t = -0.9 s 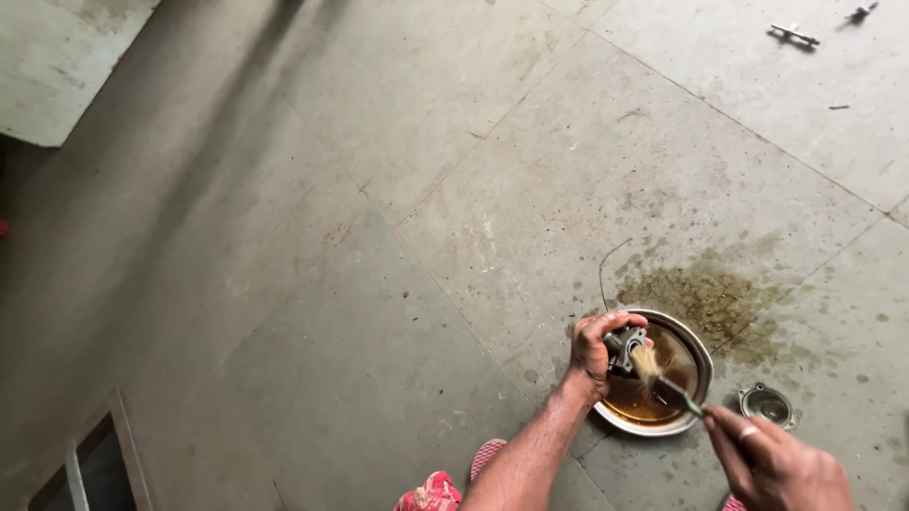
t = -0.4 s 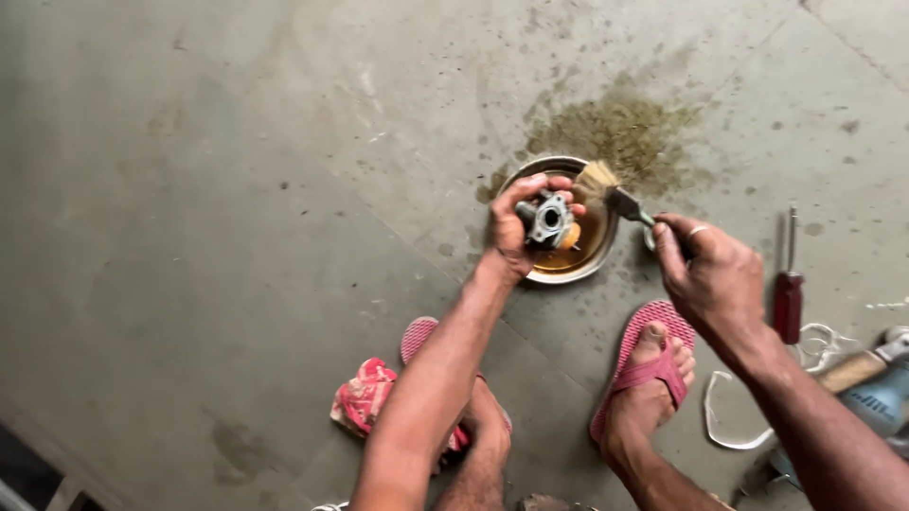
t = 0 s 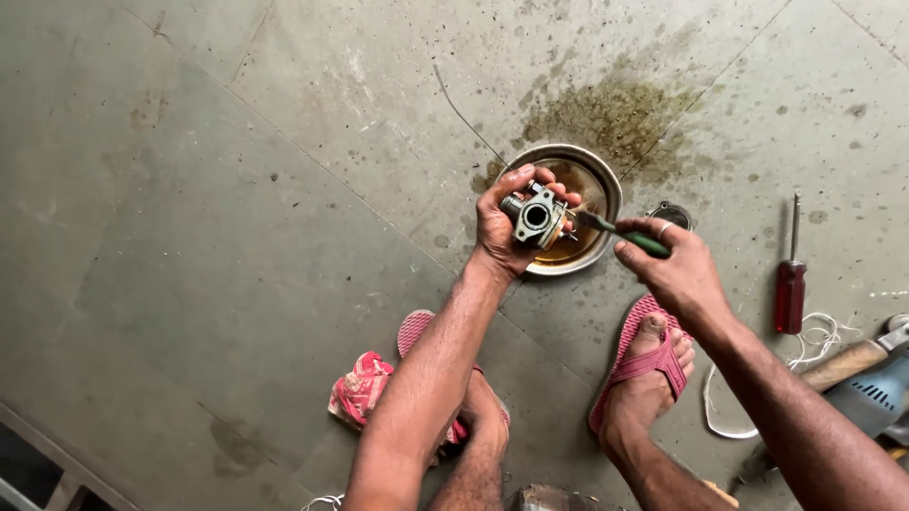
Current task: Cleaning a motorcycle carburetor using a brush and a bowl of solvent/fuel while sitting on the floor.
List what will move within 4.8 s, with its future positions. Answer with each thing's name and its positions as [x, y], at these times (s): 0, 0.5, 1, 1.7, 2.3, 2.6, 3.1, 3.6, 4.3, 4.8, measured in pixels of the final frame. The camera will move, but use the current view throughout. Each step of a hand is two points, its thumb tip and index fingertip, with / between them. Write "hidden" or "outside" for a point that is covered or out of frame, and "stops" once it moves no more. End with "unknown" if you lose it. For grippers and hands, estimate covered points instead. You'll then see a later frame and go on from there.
metal carburetor with orange float: [538, 217] [541, 203] [542, 202] [543, 247] [542, 255] [539, 258] [529, 244] [523, 251] [525, 260] [534, 242]
green-handled paintbrush: [614, 230] [598, 224] [599, 232] [628, 185] [585, 230] [583, 206] [682, 199] [637, 195] [597, 217] [576, 256]
left hand: [522, 172]/[546, 179] [498, 159]/[551, 177] [504, 169]/[559, 178] [537, 200]/[563, 220] [531, 211]/[562, 232] [531, 210]/[557, 231] [520, 213]/[552, 229] [530, 215]/[563, 227] [520, 210]/[531, 226] [508, 190]/[543, 224]
right hand: [621, 247]/[621, 227] [582, 223]/[587, 201] [585, 229]/[589, 211] [584, 204]/[582, 203] [575, 225]/[568, 215] [580, 223]/[566, 214] [628, 209]/[634, 197] [588, 209]/[580, 205] [575, 237]/[563, 228] [579, 253]/[565, 245]

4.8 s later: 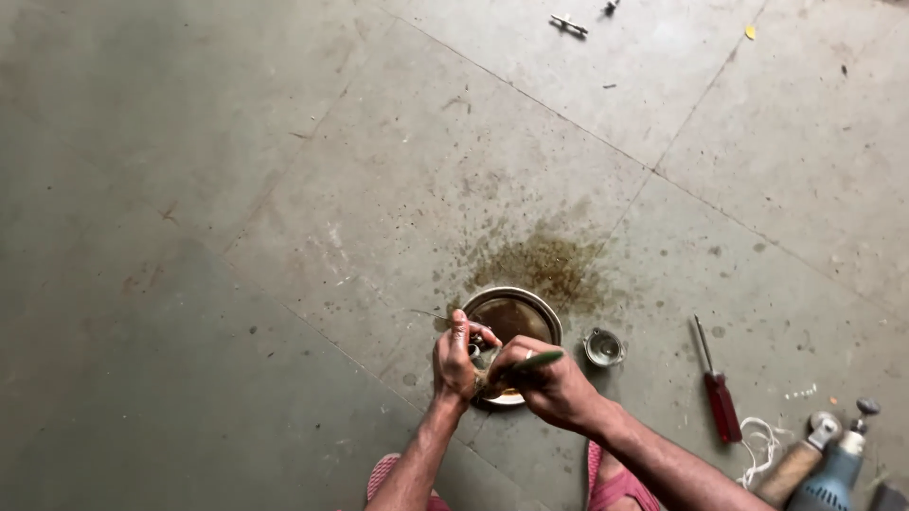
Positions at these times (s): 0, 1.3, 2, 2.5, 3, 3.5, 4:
metal carburetor with orange float: [483, 361] [489, 376] [490, 370] [502, 361] [490, 363] stops
green-handled paintbrush: [517, 369] [526, 356] [549, 316] [577, 330] [534, 355] [537, 344] [528, 360]
left hand: [456, 318]/[489, 345] [451, 318]/[498, 338] [454, 316]/[493, 332] [492, 337]/[486, 335] [479, 340]/[475, 342] stops
right hand: [520, 366]/[506, 360] [501, 355]/[500, 354] [529, 320]/[522, 315] [550, 329]/[545, 327] [523, 351]/[509, 351] [519, 350]/[514, 344] [524, 357]/[504, 354]

